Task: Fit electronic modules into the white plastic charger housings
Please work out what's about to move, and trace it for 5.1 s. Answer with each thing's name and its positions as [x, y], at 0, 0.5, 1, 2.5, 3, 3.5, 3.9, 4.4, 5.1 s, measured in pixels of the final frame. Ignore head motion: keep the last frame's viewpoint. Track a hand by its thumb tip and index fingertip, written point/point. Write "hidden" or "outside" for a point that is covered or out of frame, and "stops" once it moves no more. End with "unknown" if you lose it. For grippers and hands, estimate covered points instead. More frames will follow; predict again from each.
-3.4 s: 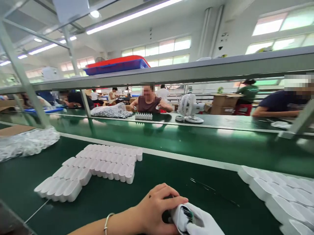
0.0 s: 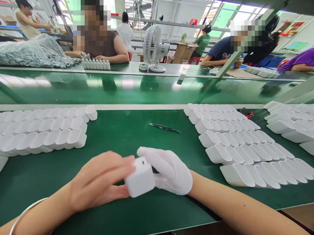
white plastic charger housing: [139, 177] [133, 161] [130, 158] [134, 152] [135, 153] [135, 154] [135, 153] [134, 151] [130, 142]
electronic module with white pad: hidden [136, 164] [137, 160] hidden hidden hidden hidden [142, 152] [141, 145]
left hand: [130, 176]/[141, 170] [138, 179]/[141, 144] [133, 160]/[135, 147] unknown
right hand: [145, 174]/[136, 156] [135, 165]/[129, 158] [140, 160]/[136, 155] [144, 152]/[138, 153] unknown

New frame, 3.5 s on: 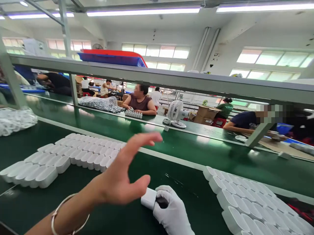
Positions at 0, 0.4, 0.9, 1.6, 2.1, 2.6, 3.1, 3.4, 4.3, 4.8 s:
white plastic charger housing: [149, 198] [148, 198] [148, 195] [146, 185] [146, 186] [147, 188] [148, 189] [151, 195] [160, 195] [158, 194]
electronic module with white pad: hidden hidden [155, 199] [157, 190] [152, 191] [153, 192] [153, 191] [156, 198] hidden hidden
right hand: [157, 200]/[153, 201] [158, 199]/[155, 200] [162, 201]/[159, 200] [162, 196]/[162, 195] [159, 197]/[156, 195] [160, 196]/[155, 193] [160, 195]/[154, 191] [153, 201]/[156, 174] [165, 198]/[163, 183] [164, 201]/[167, 182]

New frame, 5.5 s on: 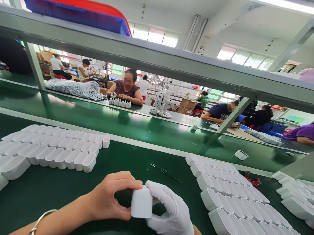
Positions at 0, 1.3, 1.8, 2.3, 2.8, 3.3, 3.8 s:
white plastic charger housing: [142, 202] [135, 197] [133, 193] [136, 195] [136, 197] [142, 183] [142, 193]
electronic module with white pad: hidden hidden hidden hidden [142, 201] [143, 190] [142, 203]
left hand: [131, 202]/[140, 191] [130, 202]/[138, 186] [139, 208]/[139, 185] [133, 206]/[138, 190] [141, 221]/[142, 191] [140, 196]/[141, 176] [135, 208]/[142, 187]
right hand: [148, 203]/[147, 185] [146, 197]/[142, 197] [146, 195]/[142, 185] [146, 196]/[144, 190] [142, 203]/[139, 178] [141, 196]/[144, 170] [139, 206]/[141, 180]

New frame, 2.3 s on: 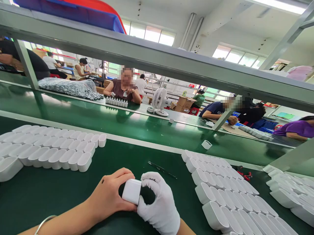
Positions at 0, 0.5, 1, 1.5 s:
white plastic charger housing: [132, 192] [132, 193] [138, 180] [138, 189]
electronic module with white pad: hidden [137, 197] [139, 187] [138, 199]
left hand: [129, 203]/[134, 187] [136, 216]/[138, 187] [135, 193]/[137, 173] [131, 205]/[138, 184]
right hand: [142, 192]/[140, 186] [137, 200]/[135, 176] [137, 192]/[140, 168] [135, 203]/[137, 177]

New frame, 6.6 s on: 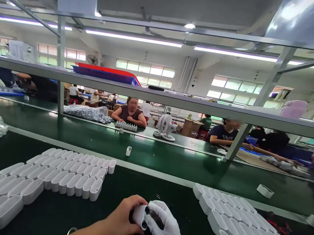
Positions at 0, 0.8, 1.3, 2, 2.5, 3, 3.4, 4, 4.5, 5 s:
white plastic charger housing: [140, 216] [139, 218] [137, 210] [137, 209] [134, 216] [146, 227] [148, 215] [150, 229] outside [143, 220]
electronic module with white pad: [148, 219] [147, 216] [146, 215] [144, 215] [146, 222] [147, 230] [149, 218] [150, 234] outside [146, 225]
left hand: [140, 232]/[146, 207] [136, 228]/[148, 209] [136, 222]/[145, 202] [133, 220]/[144, 203] [132, 223]/[142, 205] outside/[148, 209] [148, 229]/[152, 208] outside outside outside/[144, 209]
right hand: [149, 215]/[146, 206] [149, 219]/[142, 209] [153, 218]/[149, 216] [154, 221]/[149, 214] [142, 225]/[139, 217] outside/[143, 221] [145, 224]/[147, 208] outside outside [143, 226]/[139, 213]

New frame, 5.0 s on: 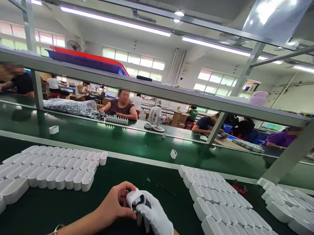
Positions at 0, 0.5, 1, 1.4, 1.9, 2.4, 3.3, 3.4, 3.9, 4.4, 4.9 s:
white plastic charger housing: [135, 199] [136, 208] [132, 191] [131, 203] [129, 205] [123, 194] [127, 196] [127, 197] [127, 197] [124, 192] [125, 186]
electronic module with white pad: [138, 202] hidden hidden hidden [137, 206] [137, 202] [136, 216] [136, 217] [135, 217] [132, 208] [131, 210]
left hand: [137, 219]/[136, 191] [140, 232]/[141, 191] [135, 201]/[137, 180] [127, 215]/[139, 185] [131, 220]/[137, 203] [123, 208]/[135, 181] [132, 223]/[136, 212] [133, 222]/[136, 211] [131, 223]/[137, 211] [120, 212]/[135, 180] [119, 195]/[133, 173]
right hand: [135, 204]/[132, 194] [136, 217]/[129, 198] [141, 195]/[139, 185] [138, 206]/[131, 194] [141, 208]/[136, 207] [145, 211]/[138, 190] [131, 223]/[133, 209] [132, 225]/[135, 209] [132, 207]/[136, 208] [138, 218]/[135, 193] [135, 213]/[129, 200]

